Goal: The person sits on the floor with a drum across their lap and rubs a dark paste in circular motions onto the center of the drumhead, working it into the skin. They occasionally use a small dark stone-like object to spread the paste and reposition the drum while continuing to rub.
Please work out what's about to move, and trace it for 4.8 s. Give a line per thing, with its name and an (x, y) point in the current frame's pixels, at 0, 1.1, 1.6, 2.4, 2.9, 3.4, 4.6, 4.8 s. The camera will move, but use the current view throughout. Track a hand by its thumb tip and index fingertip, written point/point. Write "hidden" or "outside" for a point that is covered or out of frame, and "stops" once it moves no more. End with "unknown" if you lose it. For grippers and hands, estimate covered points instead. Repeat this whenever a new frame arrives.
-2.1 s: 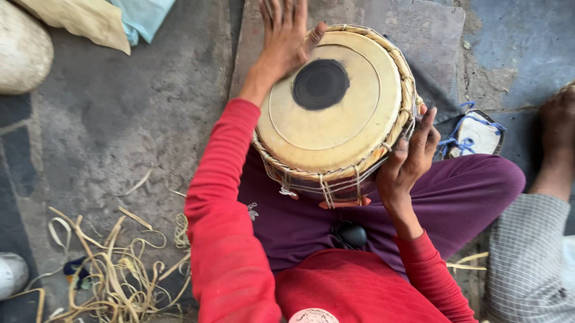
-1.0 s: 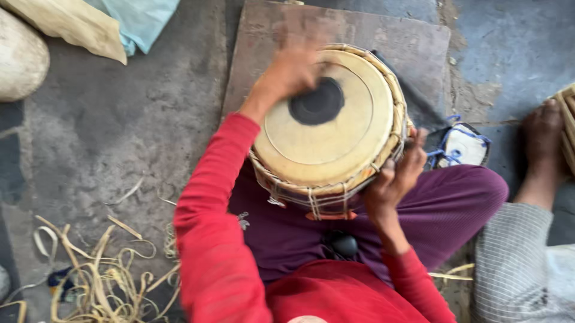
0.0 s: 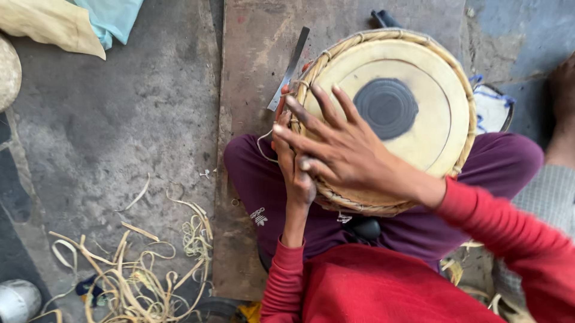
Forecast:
tabla drum with cream head and black center: (382, 123) (373, 121) (376, 118) (377, 121) (369, 128) stops
smooth black polishing stone: (365, 228) (365, 228) (367, 229) (363, 226) (475, 214) (392, 142) (406, 2) (402, 5)
left hand: (292, 155)/(280, 115) (300, 133)/(279, 105) (432, 168)/(418, 108) (344, 113)/(305, 80) (365, 148)/(326, 110) (264, 122)/(245, 98) (366, 28)/(364, 26) (364, 24)/(360, 27)
right hand: (315, 148)/(301, 108) (516, 56)/(521, 42) (364, 224)/(365, 208) (373, 227)/(376, 203) (465, 172)/(461, 161) (369, 131)/(377, 101) (363, 41)/(380, 1) (341, 102)/(343, 52)

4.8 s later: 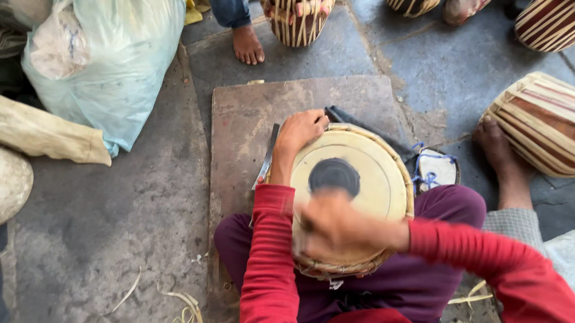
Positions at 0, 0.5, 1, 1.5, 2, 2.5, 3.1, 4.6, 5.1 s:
tabla drum with cream head and black center: (343, 199) (341, 200) (349, 197) (354, 192) (350, 196) (343, 200) (347, 197) (355, 189) (353, 189)
smooth black polishing stone: (333, 115) (328, 119) (323, 124) (324, 121) (326, 119) (328, 117) hidden (290, 232) hidden
left hand: (321, 121)/(319, 122) (324, 119)/(323, 125) (328, 116)/(330, 121) (331, 116)/(330, 119) (325, 117)/(324, 122) (324, 118)/(328, 116) (321, 121)/(318, 126) (332, 113)/(335, 113) (334, 115)/(332, 118)
right hand: (306, 182)/(301, 146) (306, 153)/(315, 120) (304, 148)/(326, 115) (293, 204)/(297, 168) (291, 196)/(291, 166) (303, 140)/(313, 119) (291, 214)/(294, 190) (302, 209)/(305, 203) (319, 145)/(323, 148)

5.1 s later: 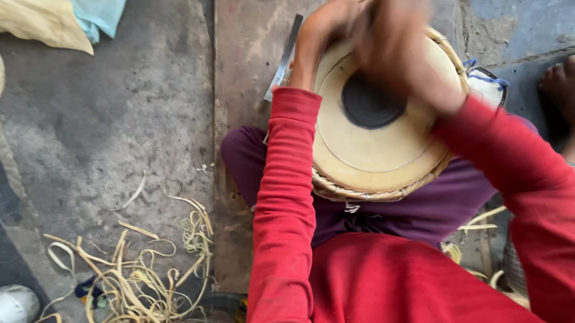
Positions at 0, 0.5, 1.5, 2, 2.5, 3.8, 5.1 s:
tabla drum with cream head and black center: (379, 109) (382, 107) (362, 102) (330, 91) (330, 90) (334, 93) (337, 94)
left hand: (376, 6)/(371, 11) outside (359, 47)/(364, 32) (307, 18)/(295, 7) (273, 7)/outside (306, 2)/(309, 5) (293, 3)/outside

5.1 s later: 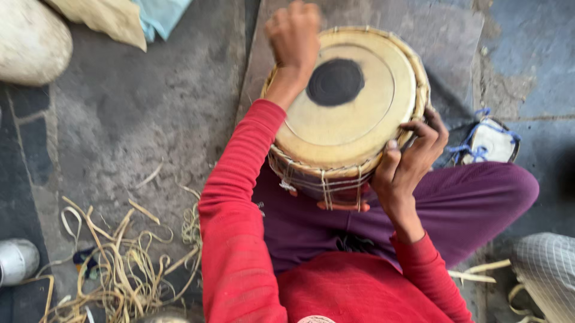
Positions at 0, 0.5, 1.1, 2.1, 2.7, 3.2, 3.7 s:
tabla drum with cream head and black center: (345, 115) (341, 110) (352, 118) (352, 117) (372, 134) stops
left hand: (321, 34)/(325, 26) (339, 43)/(341, 39) (356, 43)/(353, 41) (355, 46)/(349, 35) (365, 129)/(360, 131) (386, 182)/(357, 135) (386, 222)/(377, 181)
right hand: (388, 140)/(405, 123) (391, 140)/(409, 120) (404, 148)/(425, 131) (412, 160)/(431, 143) (434, 176)/(462, 164) (465, 152)/(487, 142) (458, 117)/(456, 116)

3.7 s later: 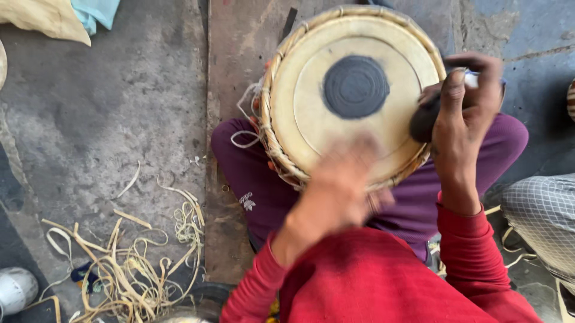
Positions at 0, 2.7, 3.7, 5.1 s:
tabla drum with cream head and black center: (354, 100) (383, 83) (380, 106) (385, 95)
smooth black polishing stone: (426, 121) hidden (424, 93) hidden
left hand: (379, 195)/(365, 152) (406, 128)/(381, 104) (374, 174)/(330, 164) (409, 146)/(371, 131)
right hand: (445, 68)/(443, 67) (429, 15)/(443, 9) (430, 79)/(421, 76) (398, 15)/(401, 15)

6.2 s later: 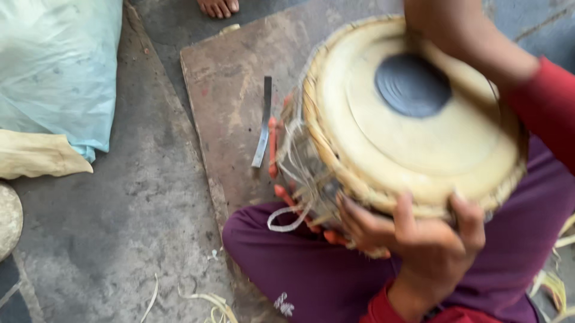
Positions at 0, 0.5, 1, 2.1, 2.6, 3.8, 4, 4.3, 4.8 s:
tabla drum with cream head and black center: (406, 130) (401, 123) (403, 121) (399, 125) (401, 125) (363, 157) (358, 157) (362, 153) (357, 152)
smooth black polishing stone: hidden hidden (389, 80) (375, 85) hidden (443, 139) (434, 136) (385, 196) (325, 163)
left hand: (454, 184)/(401, 184) (456, 178)/(402, 178) (446, 176)/(394, 176) (440, 176)/(391, 176) (440, 183)/(394, 184) (260, 201)/(230, 145) (274, 188)/(230, 149) (408, 204)/(338, 164) (339, 151)/(315, 143)
right hand: (377, 58)/(373, 43) (374, 65)/(375, 46) (374, 69)/(371, 52) (376, 65)/(376, 59) (383, 52)/(382, 51) (515, 58)/(446, 81) (502, 77)/(444, 88) (488, 118)/(437, 80) (478, 71)/(418, 69)

